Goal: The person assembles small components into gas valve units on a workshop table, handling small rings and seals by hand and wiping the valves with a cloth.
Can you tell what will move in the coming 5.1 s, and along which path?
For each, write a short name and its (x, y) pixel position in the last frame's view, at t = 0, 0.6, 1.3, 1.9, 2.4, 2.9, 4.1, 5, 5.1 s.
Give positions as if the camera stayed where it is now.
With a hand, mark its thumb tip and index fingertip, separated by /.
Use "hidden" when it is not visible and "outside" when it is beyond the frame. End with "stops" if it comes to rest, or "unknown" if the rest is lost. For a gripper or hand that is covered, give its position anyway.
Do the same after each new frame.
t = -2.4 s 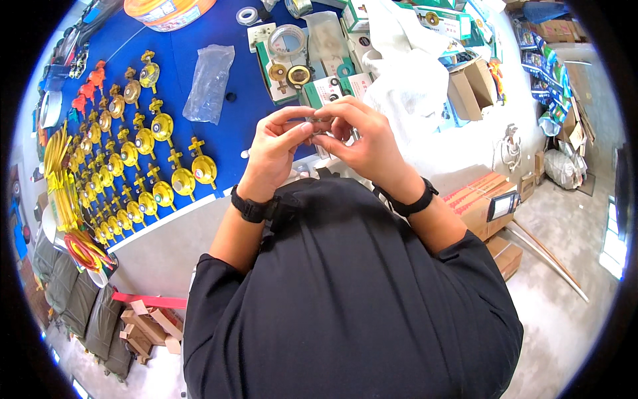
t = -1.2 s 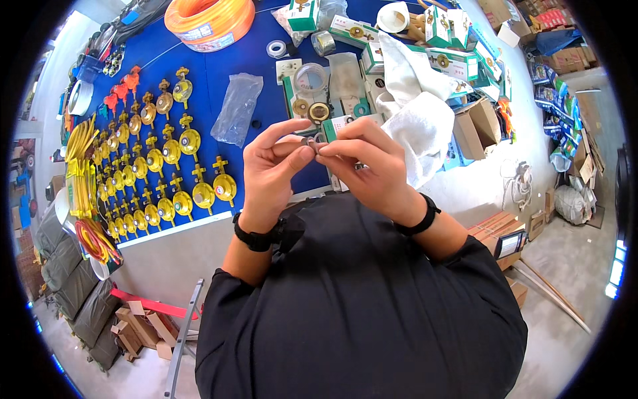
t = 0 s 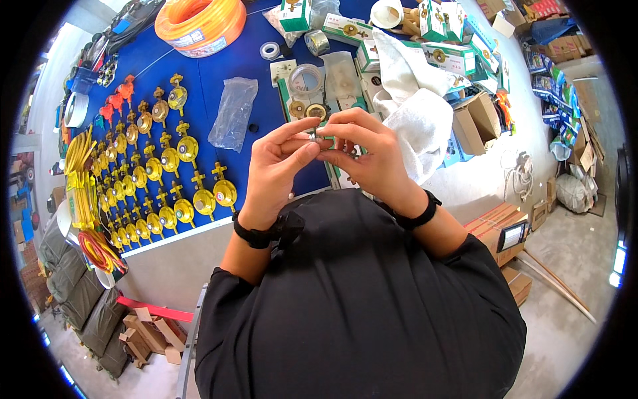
left hand: (317, 143)/(317, 118) (311, 147)/(315, 120) (295, 134)/(309, 119) (307, 144)/(318, 140) (296, 133)/(307, 121) (305, 147)/(310, 127) (310, 154)/(310, 144) (306, 147)/(307, 132) (306, 148)/(308, 131)

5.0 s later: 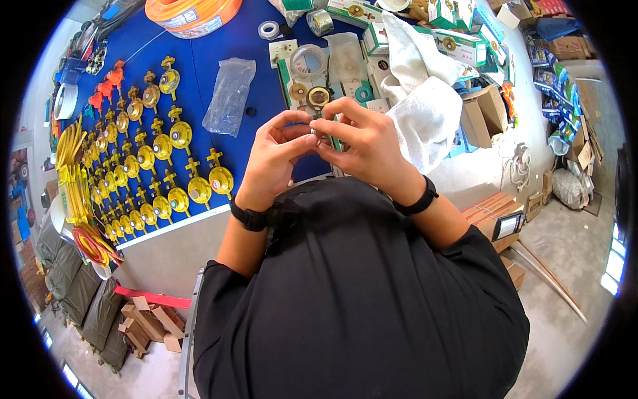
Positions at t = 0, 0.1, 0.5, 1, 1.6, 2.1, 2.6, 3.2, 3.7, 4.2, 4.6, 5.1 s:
small round metal valve cap: (315, 135) (315, 135) (314, 136) (299, 126) (303, 130) (303, 132) (307, 133) (307, 133) (307, 133) (314, 130) (313, 117) (306, 124)
black rubber sealing ring: hidden hidden hidden hidden hidden (363, 122) (366, 126) (366, 127) (367, 132) (362, 125) (326, 114) (322, 122)
left hand: (311, 137)/(311, 119) (311, 137)/(313, 118) (309, 136)/(312, 116) (292, 126)/(295, 112) (298, 129)/(301, 117) stops
right hand: (322, 144)/(321, 130) (322, 145)/(320, 130) (321, 145)/(319, 126) (362, 124)/(364, 114) (354, 127)/(353, 121) (368, 128)/(364, 122) (371, 136)/(370, 132) (371, 136)/(369, 128) (372, 134)/(372, 133) (368, 131)/(367, 126) (337, 129)/(334, 113) (335, 141)/(332, 121)

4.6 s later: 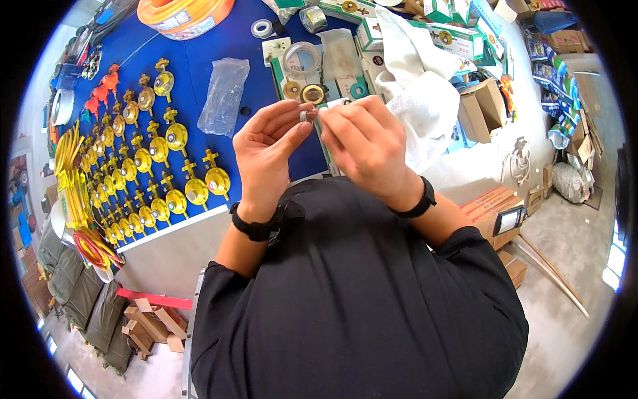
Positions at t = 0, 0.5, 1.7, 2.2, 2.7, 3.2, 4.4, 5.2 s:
small round metal valve cap: (304, 116) (297, 124) (363, 155) (444, 157) (460, 146) (450, 134) stops
left hand: (304, 126)/(295, 101) (299, 137)/(282, 106) (355, 155)/(362, 140) (436, 156)/(435, 147) (453, 143)/(451, 137) (437, 139)/(448, 124) (444, 144)/(453, 125) (445, 145)/(453, 127)
right hand: (329, 128)/(324, 111) (326, 140)/(322, 120) (367, 168)/(371, 152) (443, 171)/(457, 154) (459, 153)/(476, 144) (453, 140)/(467, 131) (450, 144)/(460, 132) (449, 143)/(458, 130)

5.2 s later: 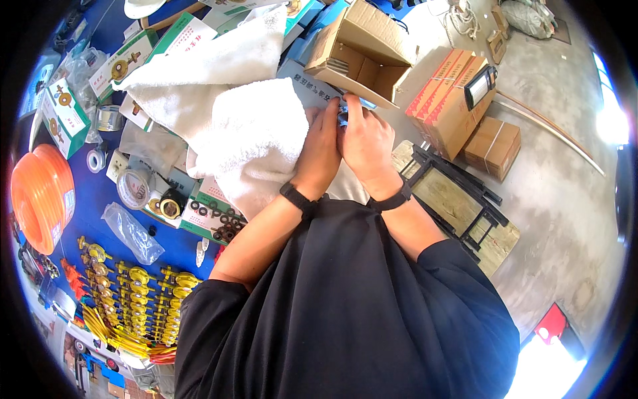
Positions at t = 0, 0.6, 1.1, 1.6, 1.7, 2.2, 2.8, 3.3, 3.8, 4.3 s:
small round metal valve cap: (342, 116) (342, 118) (338, 119) (334, 119) (333, 119) (330, 116) (328, 116) (340, 121) (340, 121) hidden
white cloth: (239, 114) (239, 114) (239, 114) (239, 114) (239, 114) (239, 114) (239, 114) (239, 114) (242, 108) (240, 76)
left hand: (337, 129)/(335, 98) (335, 130)/(334, 98) (331, 127)/(331, 99) (328, 124)/(323, 98) (326, 124)/(321, 97) (323, 123)/(320, 98) (324, 123)/(320, 97) (287, 197)/(289, 186) (184, 248)/(177, 242) (206, 211)/(192, 210)
right hand: (344, 120)/(347, 97) (342, 130)/(352, 104) (345, 130)/(344, 112) (342, 127)/(341, 111) (341, 126)/(339, 111) (336, 125)/(334, 108) (333, 125)/(330, 105) (352, 149)/(347, 142) (283, 185)/(267, 182) (318, 129)/(317, 119)

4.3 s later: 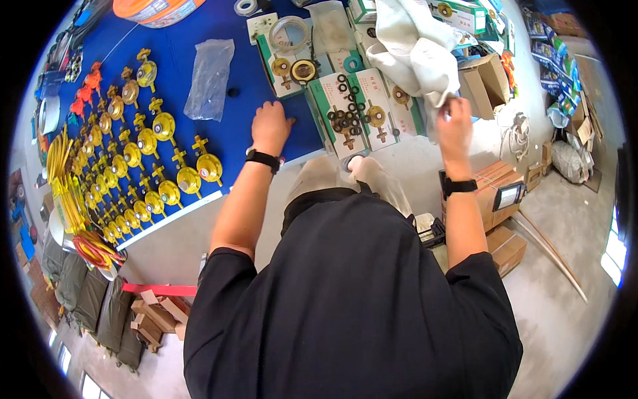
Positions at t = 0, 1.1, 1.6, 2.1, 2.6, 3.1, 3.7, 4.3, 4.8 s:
white cloth: (417, 48) (418, 68) (417, 71) (426, 79) (419, 70) stops
left hand: (289, 121)/(278, 111) (279, 113)/(281, 112) (301, 108)/(303, 101) (367, 140)/(371, 129) (473, 379)/(475, 375) outside (347, 336)/(339, 338) (329, 258)/(329, 255) (313, 250)/(311, 248)
right hand: (442, 108)/(446, 101) (420, 110)/(429, 109) (419, 109)/(427, 106) (425, 111)/(427, 100) (538, 330)/(534, 326) (508, 388)/(520, 380) (352, 363)/(341, 365) (315, 362)/(304, 360) (342, 278)/(338, 272)

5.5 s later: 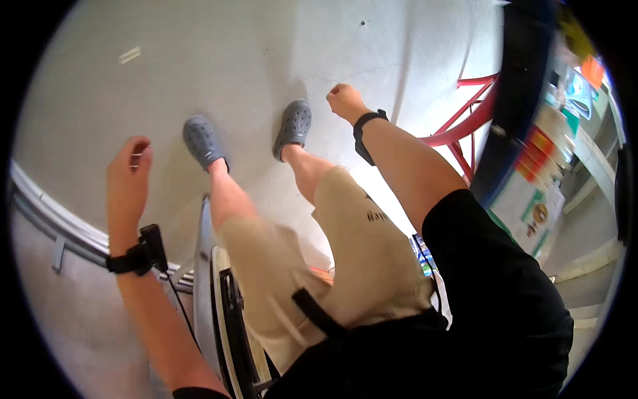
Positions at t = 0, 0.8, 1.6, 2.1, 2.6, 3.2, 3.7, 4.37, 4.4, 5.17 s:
black seal with metal center: (363, 23) (363, 23) (329, 6) (255, 22) (284, 28) (303, 50) (257, 25) (383, 105) (391, 112) (518, 278)
left hand: (147, 148)/(145, 143) (196, 70)/(198, 63) (226, 50)/(228, 46) (243, 24)/(246, 26) (276, 25)/(278, 27) (295, 44)/(296, 47) (248, 25)/(251, 27) (178, 129)/(185, 138) (183, 139)/(188, 150) (404, 118)/(390, 118)
right hand: (330, 96)/(331, 96) (364, 28)/(370, 20) (326, 10)/(328, 7) (247, 33)/(246, 25) (307, 37)/(306, 35) (335, 88)/(334, 87) (284, 48)/(285, 50) (191, 157)/(181, 137) (197, 167)/(188, 148) (500, 268)/(509, 261)

